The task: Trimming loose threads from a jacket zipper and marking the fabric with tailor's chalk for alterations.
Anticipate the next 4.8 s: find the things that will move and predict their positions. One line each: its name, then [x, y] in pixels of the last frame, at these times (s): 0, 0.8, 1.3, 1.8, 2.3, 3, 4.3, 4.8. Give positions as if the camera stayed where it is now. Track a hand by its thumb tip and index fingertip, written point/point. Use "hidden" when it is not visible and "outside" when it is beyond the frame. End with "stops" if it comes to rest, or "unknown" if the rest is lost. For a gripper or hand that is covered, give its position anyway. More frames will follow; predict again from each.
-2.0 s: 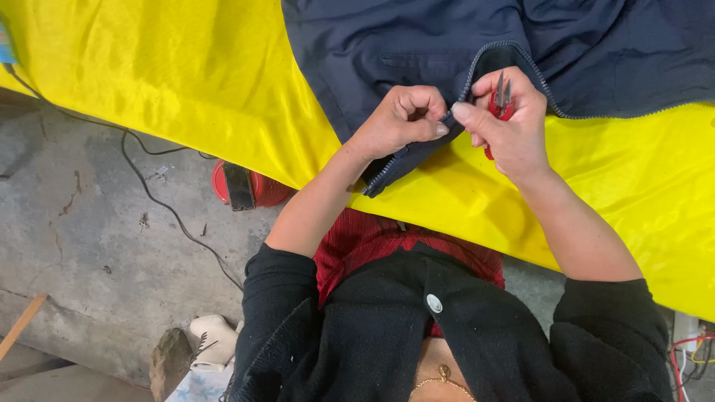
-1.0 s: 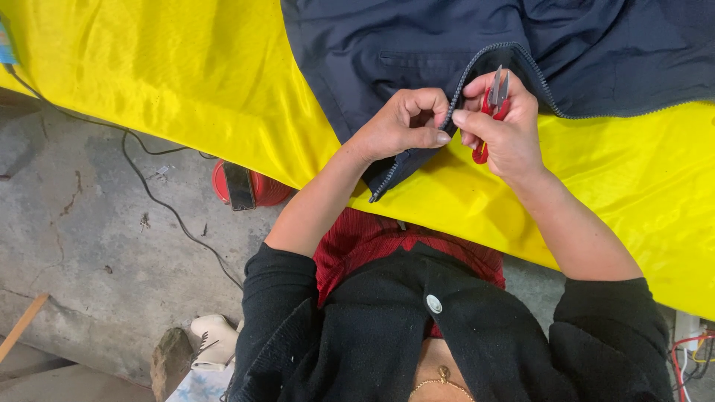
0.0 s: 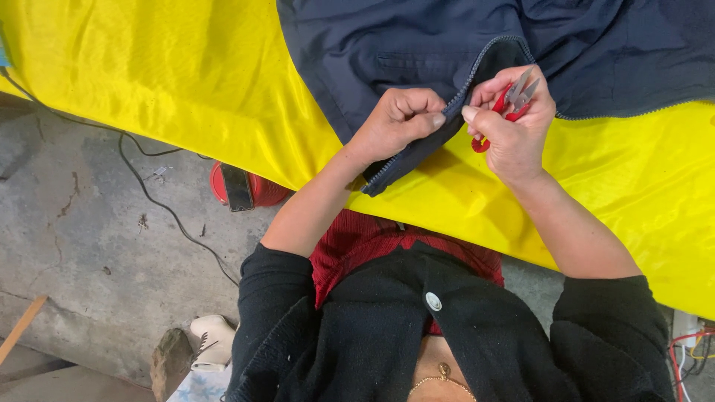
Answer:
navy blue zippered jacket: [473, 58] [472, 59] [473, 59] [472, 58] [471, 58] [474, 58] [467, 61] [496, 51]
red thread snips: [508, 108] [485, 117] [488, 114] [486, 115] [477, 124] [469, 122] hidden [550, 79]
left hand: [444, 116]/[432, 130] [446, 136]/[427, 132] [444, 134]/[427, 126] [436, 124]/[430, 121] [440, 123]/[435, 116] [432, 116]/[435, 105] [392, 127]/[401, 118] [331, 81]/[338, 74]
right hand: [465, 110]/[490, 93] [452, 123]/[466, 99] [452, 118]/[467, 97] [451, 123]/[465, 101] [441, 137]/[455, 108] [436, 129]/[452, 107] [432, 108]/[442, 97] [515, 87]/[522, 79]

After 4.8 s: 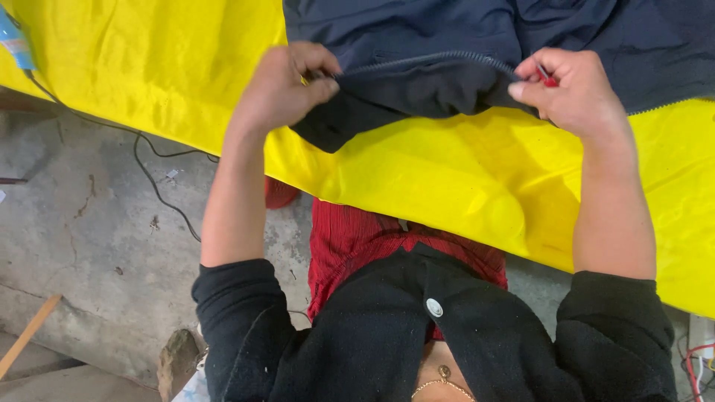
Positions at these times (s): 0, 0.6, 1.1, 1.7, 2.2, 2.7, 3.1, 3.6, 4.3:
red thread snips: [546, 78] [542, 95] [509, 101] [493, 104] [506, 96] [496, 102] [498, 102] [501, 107] [504, 95]
left hand: [333, 82]/[340, 75] outside [447, 81]/[433, 97] [437, 92]/[439, 98] [444, 91]/[425, 91] [450, 94]/[454, 102] [449, 99]/[455, 99] [451, 99]/[457, 93] [461, 90]/[451, 103]
right hand: [513, 87]/[519, 79] [497, 101]/[497, 99] [478, 115]/[475, 91] [462, 104]/[463, 99] [473, 95]/[477, 96] [462, 113]/[468, 103] [465, 114]/[470, 105] [478, 101]/[477, 88] [466, 101]/[477, 97]

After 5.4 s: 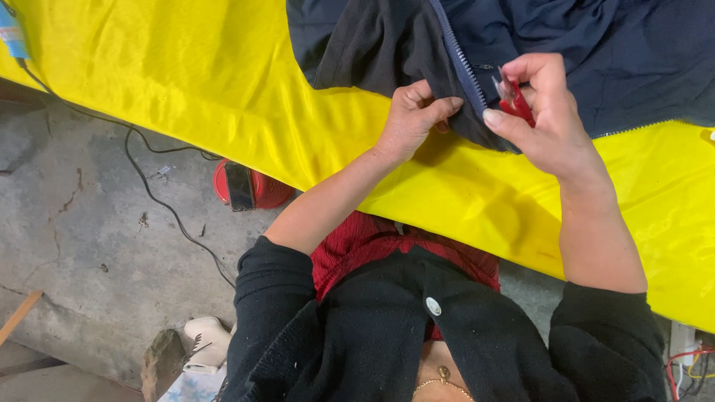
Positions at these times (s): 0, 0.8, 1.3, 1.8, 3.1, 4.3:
red thread snips: [513, 100] [487, 108] [489, 105] [510, 77] [504, 108] [516, 97]
left hand: [458, 99]/[457, 105] [456, 101]/[456, 102] [458, 103]/[456, 107] [466, 108]/[460, 117] [448, 92]/[450, 90] [465, 108]/[462, 118]
right hand: [490, 115]/[511, 72] [462, 115]/[471, 88] [470, 116]/[476, 89] [479, 71]/[482, 78] [468, 124]/[483, 80] [481, 103]/[488, 81]

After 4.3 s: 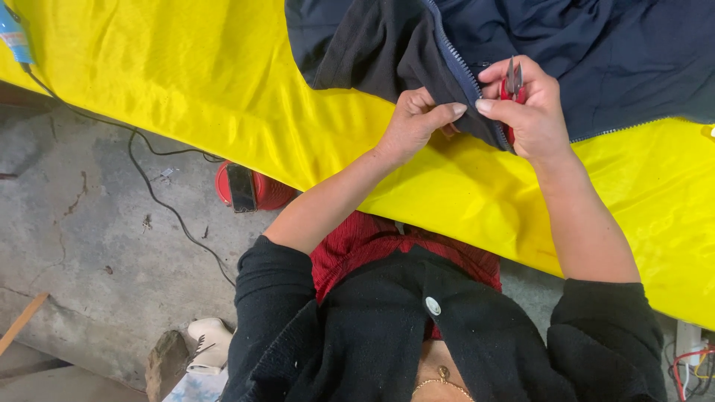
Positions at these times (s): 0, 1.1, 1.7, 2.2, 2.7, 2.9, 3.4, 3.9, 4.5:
red thread snips: [513, 95] [486, 108] [506, 95] [534, 88] [505, 110] [501, 110] [512, 100] [493, 118] [486, 109]
left hand: [462, 106]/[459, 117] [455, 100]/[462, 104] [459, 105]/[460, 113] [458, 103]/[463, 106] [462, 103]/[455, 103] [471, 110]/[465, 119] [464, 108]/[469, 113] stops
right hand: [478, 101]/[484, 79] [464, 117]/[472, 93] [489, 95]/[485, 72] [506, 70]/[497, 70] [467, 123]/[488, 114] [464, 124]/[494, 118] [476, 100]/[485, 106] [472, 134]/[473, 99] [462, 121]/[467, 90]

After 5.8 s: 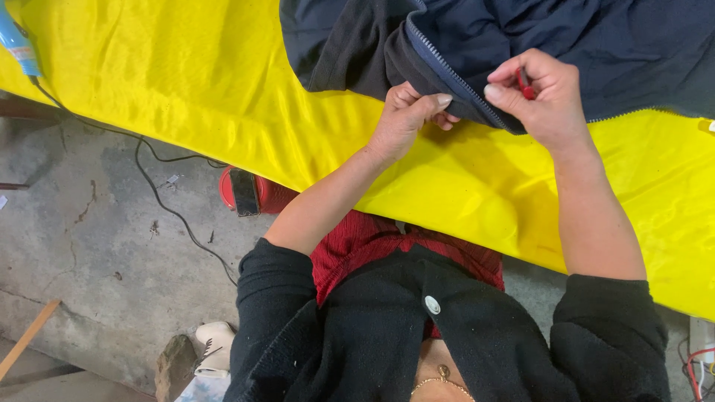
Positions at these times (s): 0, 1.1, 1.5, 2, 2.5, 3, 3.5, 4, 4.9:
navy blue zippered jacket: [489, 50] [492, 48] [489, 50] [488, 49] [488, 49] [490, 49] [497, 43] [525, 34] [508, 34]
red thread snips: [525, 86] [508, 93] [513, 107] [484, 108] [482, 107] [494, 99] [519, 104] [563, 90] [519, 100]
left hand: [447, 99]/[453, 104] [457, 108]/[466, 113] [451, 105]/[457, 113] [449, 104]/[457, 105] [449, 105]/[457, 108] [450, 109]/[460, 112] [441, 92]/[448, 91] [511, 76]/[517, 44] [476, 86]/[481, 89]
right hand: [485, 87]/[492, 80] [475, 103]/[477, 94] [485, 130]/[503, 72] [460, 124]/[467, 94] [452, 122]/[461, 96] [453, 107]/[471, 85] [508, 109]/[508, 103] [537, 78]/[538, 73] [483, 100]/[501, 98]

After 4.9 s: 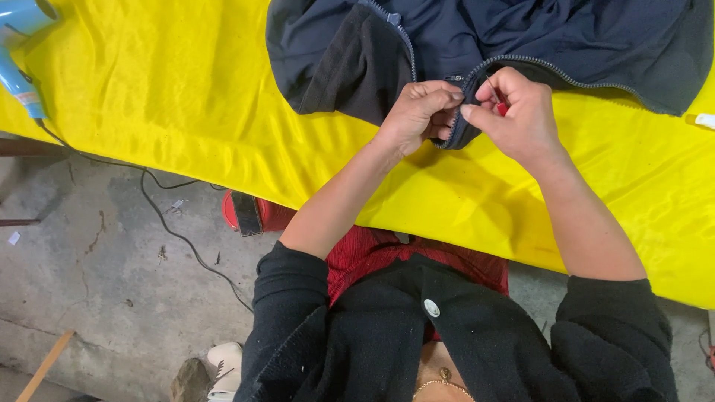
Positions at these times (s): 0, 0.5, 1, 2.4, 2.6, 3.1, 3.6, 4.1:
red thread snips: [499, 106] [505, 102] [503, 103] [483, 103] [481, 106] [477, 112] [477, 112] [507, 92]
left hand: [457, 95]/[463, 98] [466, 106]/[463, 102] [466, 107]/[466, 99] [466, 105]/[459, 105] [465, 112]/[459, 104] stops
right hand: [465, 109]/[482, 106] [468, 104]/[482, 97] [474, 90]/[483, 97] [468, 122]/[475, 79] [466, 129]/[467, 80] [473, 125]/[464, 83] [472, 124]/[465, 83] [493, 106]/[486, 62]

